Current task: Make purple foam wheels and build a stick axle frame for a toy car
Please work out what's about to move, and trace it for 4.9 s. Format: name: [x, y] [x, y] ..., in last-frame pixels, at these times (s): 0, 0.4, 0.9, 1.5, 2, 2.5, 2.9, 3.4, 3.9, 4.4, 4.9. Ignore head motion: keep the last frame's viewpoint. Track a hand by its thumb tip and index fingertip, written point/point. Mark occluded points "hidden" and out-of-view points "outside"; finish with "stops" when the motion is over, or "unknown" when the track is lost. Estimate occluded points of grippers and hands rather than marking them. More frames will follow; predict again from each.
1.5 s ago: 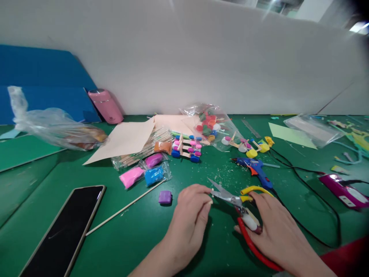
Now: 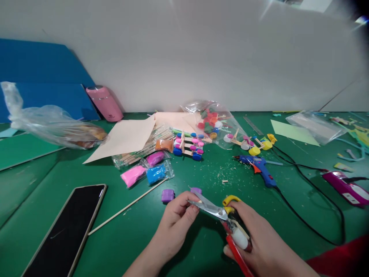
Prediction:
scissors with red and yellow handles: [230, 223] [229, 223] [230, 228] [245, 202] [243, 199] [243, 199] [246, 200] stops
long wooden stick: [128, 207] [128, 207] [128, 207] [128, 207] [128, 208] [142, 195] [204, 233] [208, 228] [185, 231] [182, 235] [185, 231]
short wooden stick piece: [191, 202] [191, 202] [193, 204] hidden hidden hidden [193, 207] [188, 184] [190, 191] [193, 192] [196, 194]
left hand: [199, 206]/[202, 207] [198, 206]/[202, 207] [199, 208]/[201, 215] [201, 205]/[208, 203] [149, 190]/[149, 193] [141, 196]/[140, 202] [207, 221]/[206, 228] [193, 184]/[201, 190] [194, 192]/[201, 194] [199, 192]/[204, 204] [201, 195]/[204, 211]
right hand: [229, 242]/[226, 217] [230, 244]/[226, 219] [227, 244]/[230, 229] [247, 209]/[246, 195] [251, 207]/[250, 192] [241, 208]/[238, 192] [211, 204]/[204, 202] [204, 200]/[201, 207] [190, 206]/[188, 218] [200, 193]/[196, 190] [200, 193]/[195, 191]

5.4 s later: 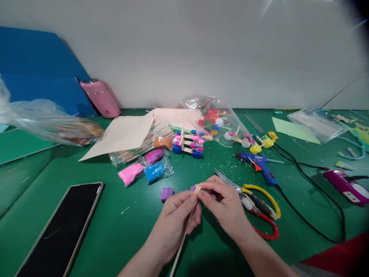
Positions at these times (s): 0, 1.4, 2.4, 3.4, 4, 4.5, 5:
long wooden stick: [184, 235] [183, 232] [182, 232] [192, 230] [192, 229] [191, 228] [169, 214]
short wooden stick piece: [196, 193] [193, 190] [192, 190] [202, 191] [202, 191] [201, 190] [201, 227]
left hand: [200, 195]/[205, 214] [198, 193]/[200, 207] [198, 193]/[200, 206] [201, 198]/[211, 201] [203, 200]/[211, 202] [203, 200]/[209, 207] [177, 178]/[184, 180]
right hand: [199, 193]/[194, 190] [197, 192]/[192, 185] [198, 195]/[191, 183] [205, 175]/[208, 184] [204, 176]/[206, 184] [207, 171]/[208, 179] [199, 210]/[201, 217]

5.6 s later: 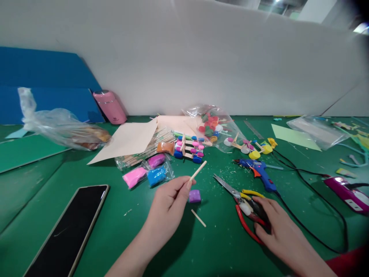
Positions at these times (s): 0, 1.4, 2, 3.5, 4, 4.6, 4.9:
scissors with red and yellow handles: [244, 204] [227, 216] [226, 221] stops
long wooden stick: [178, 192] [185, 203] [186, 202] [184, 205] stops
left hand: [191, 184]/[197, 187] [194, 200]/[201, 209] [195, 202]/[201, 211] [198, 199]/[199, 207] [197, 197]/[198, 205] stops
right hand: [258, 219]/[252, 198] [232, 249]/[225, 199] [228, 235]/[226, 223] [226, 236]/[226, 228] stops

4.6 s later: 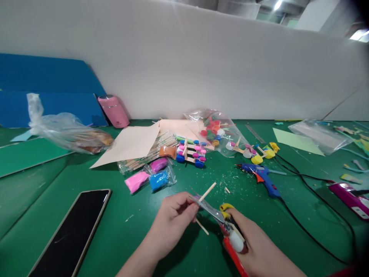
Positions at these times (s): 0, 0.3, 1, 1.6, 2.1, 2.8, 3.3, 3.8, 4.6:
scissors with red and yellow handles: [229, 226] [229, 227] [229, 229] [232, 230] [241, 220] [243, 225] stops
long wooden stick: [187, 213] [189, 212] [188, 216] [189, 217] [174, 206] [179, 208] [179, 208] [183, 210] [173, 209]
left hand: [201, 205]/[200, 214] [201, 203]/[200, 214] [201, 205]/[198, 214] [199, 210]/[199, 219] [180, 189]/[184, 197] [196, 205]/[200, 204] [195, 204]/[199, 204] [199, 207]/[203, 207] [191, 206]/[196, 209]
right hand: [230, 241]/[229, 234] [229, 243]/[229, 236] [229, 245]/[229, 238] [229, 244]/[229, 235] [236, 232]/[235, 218] [239, 199]/[233, 193] [238, 191]/[235, 194] unknown

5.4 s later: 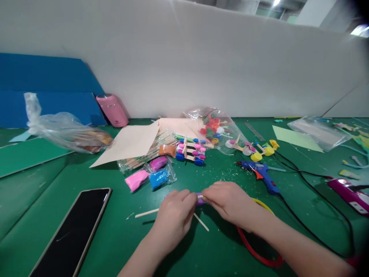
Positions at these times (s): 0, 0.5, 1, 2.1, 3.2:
scissors with red and yellow handles: [249, 231] [249, 231] [249, 231] [244, 219] [231, 223]
long wooden stick: [176, 204] [170, 203] [181, 216] [183, 219] [184, 213]
short wooden stick piece: hidden [207, 190] [200, 195] [183, 182] [194, 191]
left hand: [193, 203]/[197, 210] [191, 193]/[195, 194] [194, 189]/[198, 206] [183, 181]/[187, 186] [193, 194]/[198, 191]
right hand: [205, 199]/[207, 207] [208, 192]/[202, 204] [201, 189]/[196, 202] [264, 224]/[253, 208] [239, 264]/[226, 207]

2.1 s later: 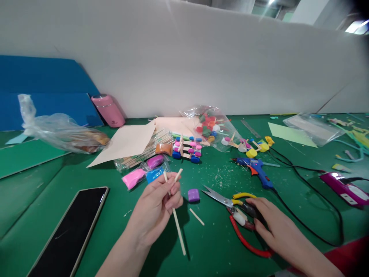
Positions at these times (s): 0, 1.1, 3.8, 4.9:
scissors with red and yellow handles: [238, 213] [224, 216] hidden [232, 216]
long wooden stick: [175, 213] [177, 208] [176, 206] [201, 223]
short wooden stick piece: [176, 178] [186, 187] [193, 191] [192, 212]
left hand: [176, 177]/[179, 182] [186, 189]/[191, 186] [191, 197]/[197, 192] [203, 212]/[211, 223]
right hand: [257, 217]/[247, 202] [230, 254]/[219, 202] unknown

